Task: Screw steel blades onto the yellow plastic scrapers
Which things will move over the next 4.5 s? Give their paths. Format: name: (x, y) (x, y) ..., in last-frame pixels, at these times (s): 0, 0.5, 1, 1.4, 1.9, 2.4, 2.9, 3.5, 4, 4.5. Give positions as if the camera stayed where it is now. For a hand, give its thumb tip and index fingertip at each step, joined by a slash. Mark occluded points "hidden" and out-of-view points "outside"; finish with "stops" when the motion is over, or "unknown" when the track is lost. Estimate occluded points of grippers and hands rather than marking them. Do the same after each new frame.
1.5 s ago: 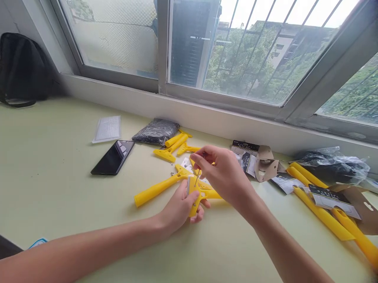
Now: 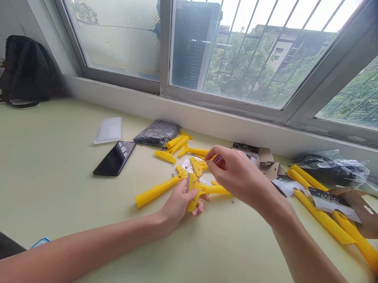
yellow plastic scraper: (204, 189) (197, 190) (197, 191) (197, 191) (196, 189) (197, 191) (197, 190) (200, 189) (200, 189) (208, 189)
small screwdriver: (211, 164) (207, 183) (205, 184) (206, 184) (203, 188) (200, 192) (203, 190) (203, 191) (204, 190) (218, 180)
left hand: (201, 189)/(200, 184) (196, 185)/(206, 188) (197, 189)/(200, 181) (197, 188)/(201, 181) (197, 190)/(200, 179) (196, 191)/(198, 176) (197, 189)/(198, 176) (197, 189)/(201, 178) (198, 187)/(201, 178) (205, 198)/(204, 179)
right hand: (212, 162)/(210, 166) (208, 180)/(221, 193) (207, 182)/(218, 190) (208, 181)/(216, 192) (215, 203)/(205, 207) (208, 190)/(205, 198) (202, 192)/(205, 199) (205, 184)/(213, 196) (204, 183)/(210, 195) (215, 179)/(215, 179)

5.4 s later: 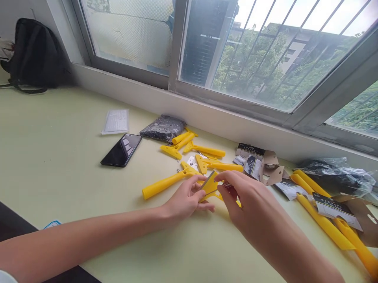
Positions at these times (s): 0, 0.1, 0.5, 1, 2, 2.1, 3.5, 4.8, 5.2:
yellow plastic scraper: (215, 190) (214, 190) (215, 189) (212, 188) (214, 189) (215, 189) (213, 189) (229, 182) (239, 183)
small screwdriver: (224, 188) (226, 189) (224, 190) (223, 191) (221, 192) (221, 191) (222, 193) (264, 218) (252, 212)
steel scraper blade: (207, 179) (207, 180) (208, 180) (207, 179) (206, 179) (207, 178) (207, 179) hidden (216, 192)
left hand: (210, 189)/(209, 180) (209, 190)/(209, 180) (208, 190)/(209, 180) (204, 187)/(208, 178) (204, 187)/(208, 177) (205, 187)/(208, 177) (206, 187)/(209, 178) (201, 177)/(211, 181) (209, 184)/(213, 183)
right hand: (222, 185)/(216, 186) (218, 185)/(218, 192) (229, 195)/(213, 186) (225, 189)/(219, 199) (221, 193)/(215, 194) (215, 190)/(220, 199) (223, 197)/(211, 194) (270, 227)/(264, 218) (258, 218)/(251, 212)

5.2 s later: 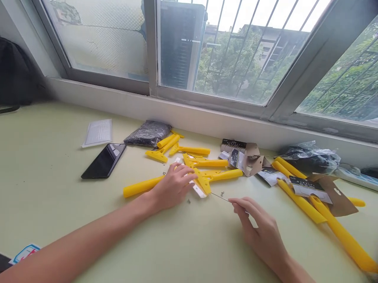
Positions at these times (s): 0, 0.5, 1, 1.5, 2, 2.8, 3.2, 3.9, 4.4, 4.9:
yellow plastic scraper: (298, 200) (298, 200) (297, 197) (249, 193) (217, 208) (204, 196) (206, 198) (214, 213) (215, 213) (208, 207)
small screwdriver: (233, 204) (307, 189) (304, 196) (268, 203) (232, 219) (257, 203) (250, 208) (233, 221) (227, 225) (211, 203)
black and white cardboard sleeve: (272, 176) (272, 176) (272, 173) (227, 186) (201, 211) (246, 193) (246, 169) (234, 165) stops
steel scraper blade: (199, 190) (189, 177) stops
left hand: (193, 183)/(197, 182) (195, 191)/(204, 184) (194, 194)/(204, 187) (196, 186)/(202, 184) (200, 189)/(198, 177) (197, 182)/(188, 191) (198, 188)/(195, 190) (208, 206)/(206, 200) (208, 207)/(207, 203) (208, 202)/(205, 198)
right hand: (238, 209)/(232, 204) (310, 188)/(301, 182) (287, 192)/(297, 201) (261, 205)/(263, 201) (231, 219)/(230, 212) (261, 203)/(251, 189) (244, 171)/(263, 157) (239, 222)/(234, 228) (237, 232)/(228, 234) (215, 203)/(216, 210)

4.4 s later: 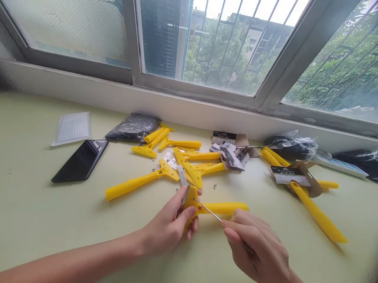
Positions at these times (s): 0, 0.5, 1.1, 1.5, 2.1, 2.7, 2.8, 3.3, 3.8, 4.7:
yellow plastic scraper: (209, 209) (201, 203) (196, 202) (197, 202) (196, 203) (195, 201) stops
small screwdriver: (222, 222) (204, 201) (195, 181) (190, 184) (188, 186) (192, 180) (192, 181) (192, 180) (198, 181) (192, 174)
left hand: (201, 204)/(199, 199) (201, 198)/(198, 194) (199, 197)/(195, 193) (197, 196)/(196, 193) (198, 197)/(192, 197) (195, 196)/(193, 192) (196, 196)/(193, 192) (195, 196)/(194, 189) (196, 194)/(194, 190) (195, 194)/(191, 191)
right hand: (232, 228)/(224, 232) (208, 200)/(209, 208) (200, 178)/(201, 184) (191, 157)/(200, 171) (197, 177)/(193, 185) (196, 166)/(192, 167) (195, 168)/(188, 168) (197, 167)/(195, 172) (208, 159)/(210, 164) (189, 167)/(184, 172)

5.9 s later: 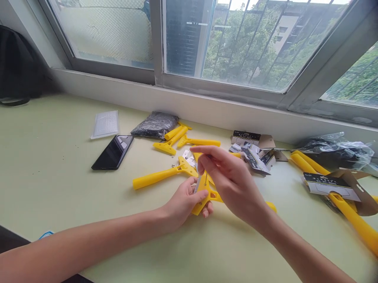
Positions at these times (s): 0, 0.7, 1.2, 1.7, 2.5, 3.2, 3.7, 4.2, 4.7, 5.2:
yellow plastic scraper: (217, 197) (214, 196) (212, 195) (212, 194) (214, 196) (218, 197) (218, 197) (218, 191) (201, 195) (199, 195)
small screwdriver: (207, 173) (207, 169) (208, 170) (215, 168) (212, 168) (206, 172) (206, 165) (211, 175) hidden hidden
left hand: (214, 192)/(208, 186) (213, 188)/(207, 186) (214, 187)/(207, 185) (214, 187)/(207, 185) (214, 188)/(208, 187) (214, 189)/(207, 187) (214, 189)/(208, 185) (205, 178)/(208, 178) (204, 190)/(208, 175) (203, 190)/(206, 173)
right hand: (203, 160)/(192, 153) (211, 155)/(209, 160) (216, 156)/(207, 152) (209, 158)/(215, 149) (218, 154)/(211, 144) (211, 152)/(203, 146) (212, 148)/(205, 150) (234, 146)/(231, 170) (213, 164)/(218, 195) (211, 167)/(220, 198)

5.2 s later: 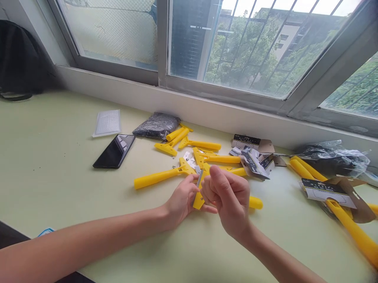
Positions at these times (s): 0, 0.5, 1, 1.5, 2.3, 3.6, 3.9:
yellow plastic scraper: (200, 197) (201, 198) (211, 189) (202, 192) (208, 190) (209, 191) (211, 191)
small screwdriver: hidden hidden (212, 188) (212, 190) (222, 185) (217, 178) (219, 184)
left hand: (205, 192)/(207, 175) (207, 186)/(212, 179) (204, 190)/(206, 177) (204, 194)/(205, 175) (209, 188)/(207, 173) (213, 188)/(212, 176) (209, 187)/(209, 180)
right hand: (214, 169)/(222, 200) (202, 174)/(201, 193) (215, 175)/(225, 195) (220, 190)/(207, 196) (206, 178)/(229, 196) (212, 177)/(220, 187) (216, 189)/(213, 190)

